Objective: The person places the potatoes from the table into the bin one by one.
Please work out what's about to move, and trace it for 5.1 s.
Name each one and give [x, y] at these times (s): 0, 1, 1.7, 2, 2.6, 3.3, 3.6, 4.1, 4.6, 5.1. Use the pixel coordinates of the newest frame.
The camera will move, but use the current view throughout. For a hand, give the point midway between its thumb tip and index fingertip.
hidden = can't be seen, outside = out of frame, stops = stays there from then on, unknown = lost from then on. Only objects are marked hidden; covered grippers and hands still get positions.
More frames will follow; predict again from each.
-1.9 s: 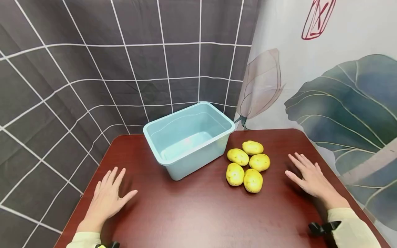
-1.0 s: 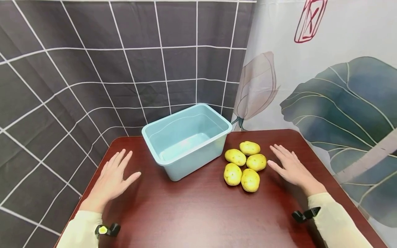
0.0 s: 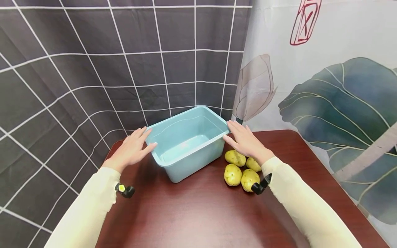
light blue plastic bin: [187, 143] [187, 143] [187, 145] [184, 148] [183, 153] [184, 156] stops
left hand: [155, 137] [166, 128] [170, 136] [176, 142] [189, 156] [198, 164] unknown
right hand: [228, 130] [216, 123] [215, 121] [215, 120] unknown

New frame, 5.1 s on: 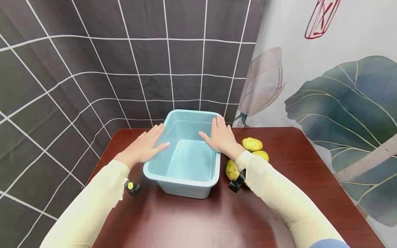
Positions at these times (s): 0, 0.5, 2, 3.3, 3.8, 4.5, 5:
light blue plastic bin: [186, 152] [187, 151] [190, 158] hidden [189, 169] stops

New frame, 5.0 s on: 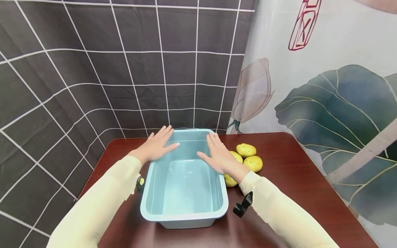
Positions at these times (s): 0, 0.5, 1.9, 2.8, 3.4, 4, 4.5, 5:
right hand: [205, 144] [205, 144] [250, 149] [258, 173] [254, 176] [250, 177] [255, 179] [248, 181]

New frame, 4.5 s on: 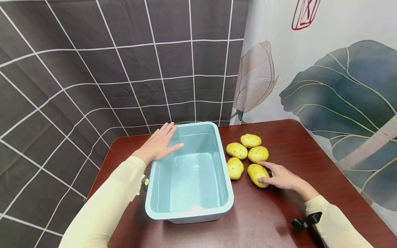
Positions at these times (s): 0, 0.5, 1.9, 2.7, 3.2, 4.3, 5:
yellow potato: [259, 176] [256, 175] [254, 172] [247, 160] [237, 154] [202, 158] [185, 168]
right hand: [261, 171] [253, 174] [250, 173] [243, 161] [232, 155] [198, 161] [182, 173]

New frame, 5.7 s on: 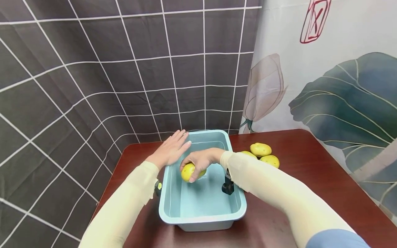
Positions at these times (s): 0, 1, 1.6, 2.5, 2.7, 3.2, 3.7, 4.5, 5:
yellow potato: [192, 172] [194, 176] [199, 186] stops
right hand: [187, 177] [189, 180] [187, 177] [188, 175] [188, 172] [188, 173] [190, 175] [192, 173] [196, 169]

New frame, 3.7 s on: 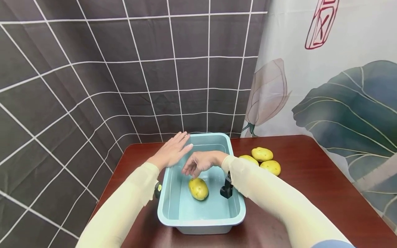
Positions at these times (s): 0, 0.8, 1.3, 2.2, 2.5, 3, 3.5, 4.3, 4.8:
right hand: [190, 177] [193, 175] [196, 172] [230, 154] [247, 151] [263, 153] [271, 154] [271, 165] [271, 168]

